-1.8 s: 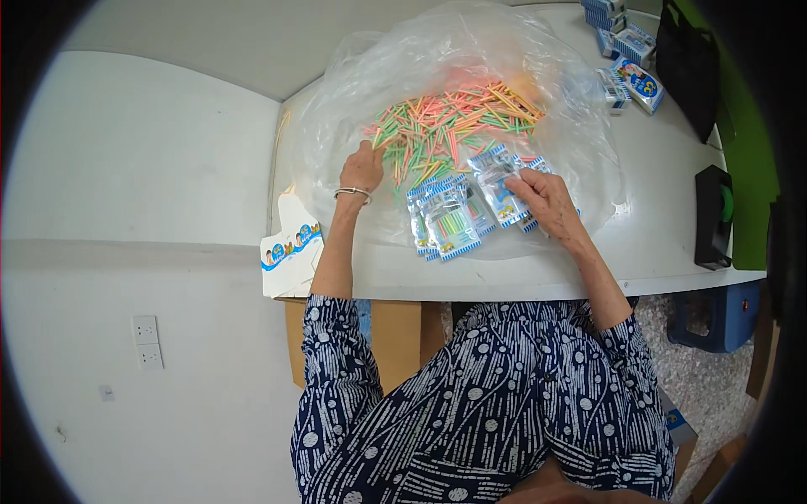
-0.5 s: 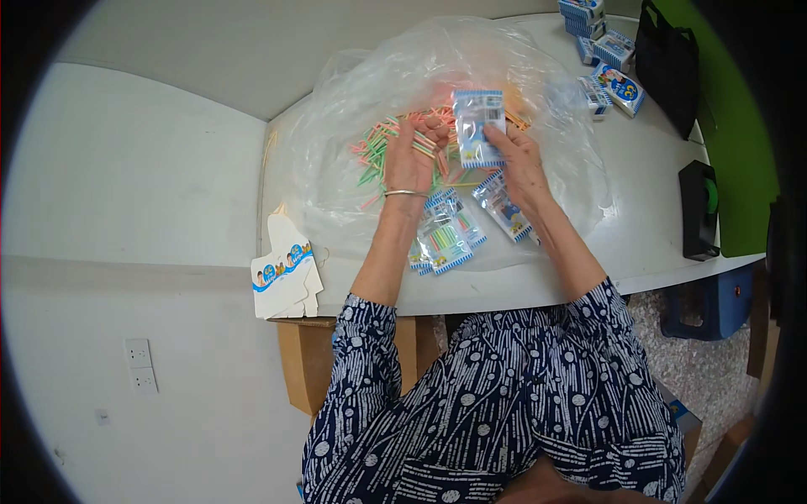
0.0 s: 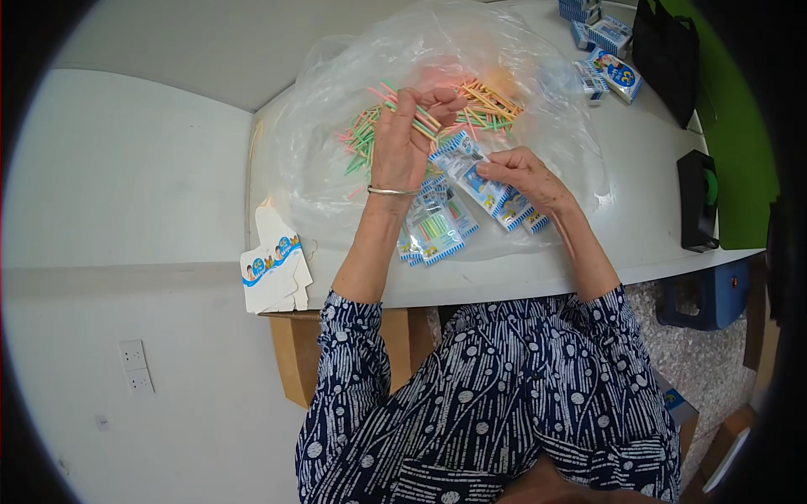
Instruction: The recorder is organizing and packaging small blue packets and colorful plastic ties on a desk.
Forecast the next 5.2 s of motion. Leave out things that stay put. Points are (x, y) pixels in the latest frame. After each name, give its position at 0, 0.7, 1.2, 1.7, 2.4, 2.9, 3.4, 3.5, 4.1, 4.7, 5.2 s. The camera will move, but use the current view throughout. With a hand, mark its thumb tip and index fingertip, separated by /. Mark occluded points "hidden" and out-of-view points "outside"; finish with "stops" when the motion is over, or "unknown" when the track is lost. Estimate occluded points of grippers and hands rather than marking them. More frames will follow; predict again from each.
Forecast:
blue striped packet: (470, 171) (488, 178) (476, 165) (473, 175) (465, 200) (480, 186) (472, 177) (475, 178) (439, 221) (430, 233) (430, 233)
blue striped packet: hidden hidden hidden hidden hidden hidden (508, 211) (508, 211) (498, 191) (494, 188) (489, 198)
left hand: (402, 92)/(431, 97) (393, 140)/(401, 140) (386, 179)/(370, 186) (358, 179)/(355, 190) (428, 175)/(416, 170) (455, 148)/(461, 128) (456, 164)/(450, 123) (458, 168)/(454, 125) (420, 216)/(418, 179) (479, 169)/(470, 158) (464, 182)/(464, 176)
right hand: (479, 170)/(474, 180) (491, 170)/(489, 178) (493, 161)/(489, 167) (484, 170)/(489, 183) (473, 195)/(467, 194) (475, 176)/(463, 180) (470, 183)/(457, 182) (469, 189)/(459, 185) (514, 190)/(523, 177) (508, 189)/(509, 175) (493, 192)/(496, 191)

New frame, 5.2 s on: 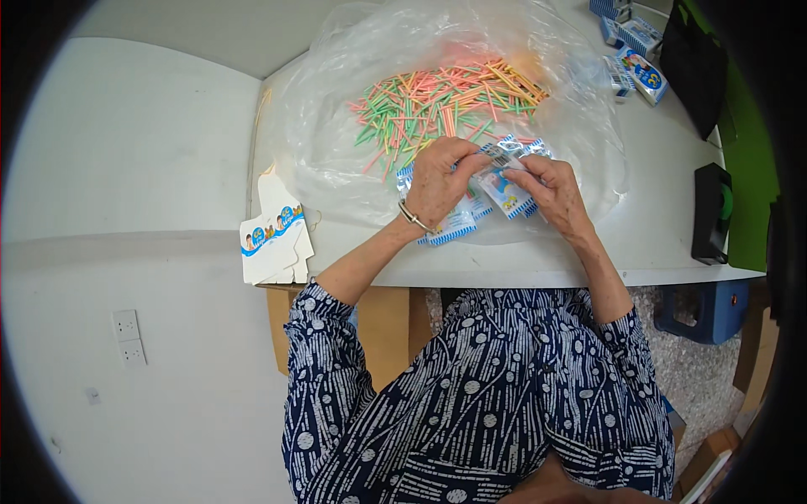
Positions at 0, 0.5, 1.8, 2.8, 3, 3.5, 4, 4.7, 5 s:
blue striped packet: (506, 180) (497, 176) (495, 112) (494, 88) (482, 136) (480, 156) (485, 158) (485, 136) (488, 137)
bunch of colorful plastic sticks: hidden hidden (409, 105) (429, 110) (407, 80) (436, 95) (445, 106) hidden hidden
left hand: (481, 162)/(481, 155) (401, 130)/(373, 132) (416, 125)/(418, 134) (437, 90)/(450, 103) (408, 60)/(426, 70) (450, 74)/(481, 90) (471, 109)/(487, 110) (478, 140)/(457, 90) (478, 123)/(475, 93)
right hand: (511, 175)/(513, 174) (509, 174)/(518, 181) (503, 118)/(498, 132) (503, 90)/(496, 94) (497, 133)/(490, 141) (493, 154)/(481, 159) (493, 158)/(486, 168) (501, 138)/(489, 145) (501, 140)/(487, 132)

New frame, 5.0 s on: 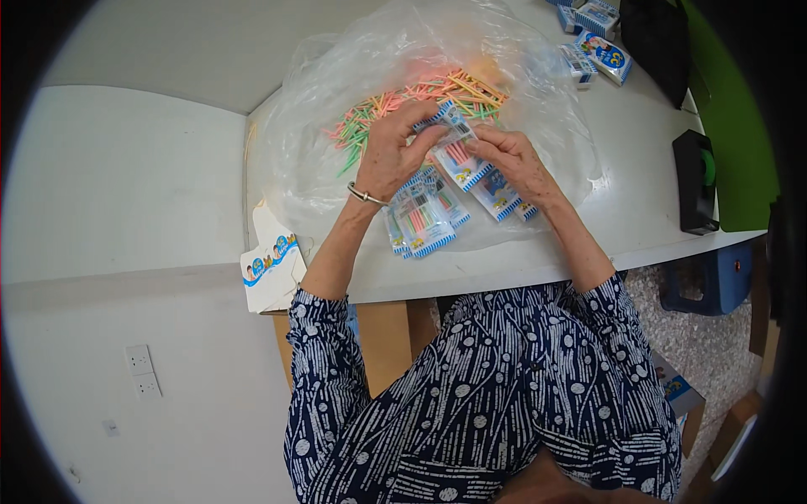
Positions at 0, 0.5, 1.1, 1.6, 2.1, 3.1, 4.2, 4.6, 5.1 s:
blue striped packet: (455, 147) (467, 148) (511, 117) (490, 140) (481, 162) (498, 143) (429, 191) (423, 208) (417, 213)
blue striped packet: hidden hidden (494, 188) (494, 188) (494, 188) (494, 188) (488, 186) (489, 185) (478, 163)
left hand: (444, 136)/(439, 107) (465, 136)/(458, 105) (451, 145)/(451, 134) (434, 133)/(437, 115) (444, 114)/(443, 101) (447, 164)/(454, 153) (421, 174)/(421, 170) (429, 183)/(416, 155) (457, 155)/(457, 143)
right hand: (469, 148)/(456, 142) (467, 161)/(460, 160) (507, 129)/(501, 137) (489, 151)/(483, 159) (481, 172)/(471, 173) (491, 153)/(485, 162) (490, 192)/(487, 169) (497, 185)/(494, 169) (489, 170)/(489, 145)

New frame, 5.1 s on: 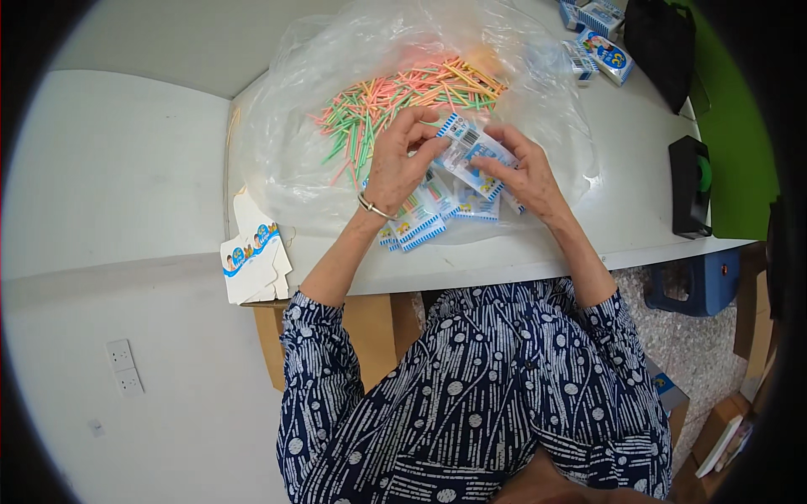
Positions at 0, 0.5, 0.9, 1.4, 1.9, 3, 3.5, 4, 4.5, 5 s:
blue striped packet: (475, 156) (466, 181) (460, 187) (457, 188) (458, 188) (481, 82) (473, 79) (458, 76) (455, 133) (459, 140)
bunch of colorful plastic sticks: hidden hidden hidden hidden hidden (420, 101) (423, 95) (402, 97) (379, 78) (387, 98)
left hand: (447, 145)/(448, 133) (450, 162)/(448, 160) (389, 136)/(355, 138) (390, 137)/(353, 134) (358, 133)/(350, 133) (422, 84)/(434, 85) (447, 85)/(450, 80) (399, 76)/(420, 82) (371, 56)/(397, 61) (397, 79)/(441, 84)
right hand: (481, 162)/(481, 136) (478, 174)/(476, 170) (474, 180)/(484, 181) (470, 181)/(478, 179) (469, 180)/(479, 180) (474, 90)/(464, 87) (470, 83)/(455, 79) (468, 78)/(457, 72) (466, 134)/(457, 141) (470, 144)/(461, 153)

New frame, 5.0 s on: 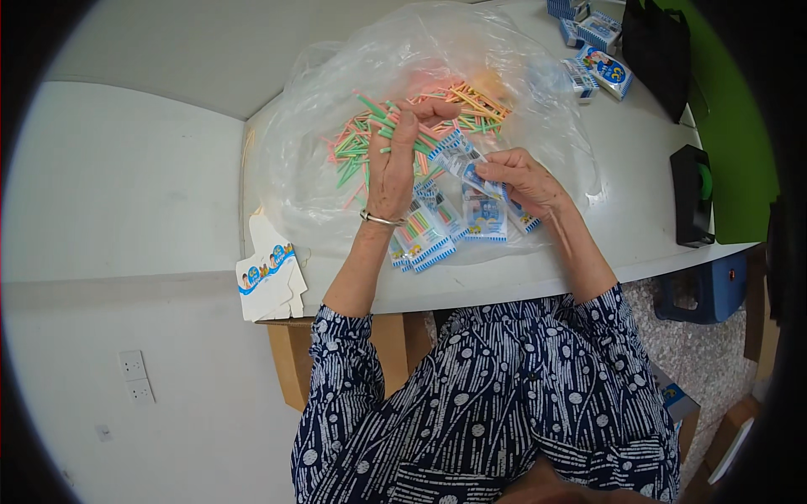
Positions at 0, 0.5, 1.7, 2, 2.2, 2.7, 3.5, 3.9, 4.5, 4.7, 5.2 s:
blue striped packet: (468, 164) (460, 165) (463, 168) (467, 177) (465, 182) (416, 226) (414, 235) stops
blue striped packet: (484, 213) (484, 213) (484, 213) (484, 213) (484, 213) (482, 205) (478, 181) (484, 193) (481, 202) (481, 200) (474, 197)
bunch of colorful plastic sticks: (398, 126) (420, 122) hidden hidden hidden hidden hidden hidden hidden hidden hidden
left hand: (408, 108)/(449, 111) (432, 125)/(445, 114) (458, 146)/(451, 116) (464, 152)/(461, 128) (466, 158)/(465, 138) (414, 210)/(414, 193) (459, 164)/(455, 162) (467, 174)/(457, 140) (468, 180)/(468, 173) (462, 181)/(461, 172) (349, 158)/(346, 137)
right hand: (479, 167)/(470, 176) (469, 163)/(455, 163) (463, 172)/(454, 170) (465, 181)/(457, 181) (464, 185)/(456, 185) (495, 196)/(509, 183) (488, 184)/(493, 176) (510, 175)/(509, 163) (489, 190)/(496, 192) (484, 190)/(498, 196) (482, 189)/(504, 196)

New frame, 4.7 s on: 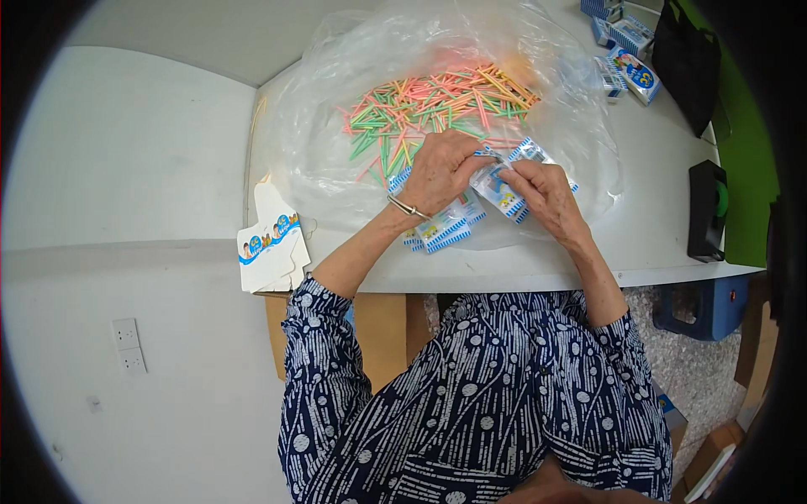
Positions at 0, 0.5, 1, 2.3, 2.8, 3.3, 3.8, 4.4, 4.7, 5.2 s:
blue striped packet: (503, 185) (496, 182) (495, 182) (502, 87) (492, 79) (491, 105) (483, 136) (485, 159) (492, 155) (491, 155)
bunch of colorful plastic sticks: hidden hidden hidden (458, 100) (443, 94) (414, 92) (413, 82) (445, 99) (436, 105) (440, 116)
left hand: (485, 164)/(484, 154) (365, 130)/(364, 108) (366, 123)/(364, 111) (472, 87)/(481, 85) (445, 75)/(458, 74) (419, 74)/(433, 80) (416, 62)/(431, 71) (458, 75)/(482, 93) (437, 73)/(474, 93) (432, 89)/(475, 102)
right hand: (506, 176)/(519, 184) (504, 174)/(525, 185) (503, 175)/(523, 185) (498, 90)/(485, 86) (489, 83)/(477, 79) (500, 107)/(488, 105) (493, 135)/(486, 141) (494, 160)/(483, 163) (501, 160)/(485, 163) (501, 160)/(485, 163)

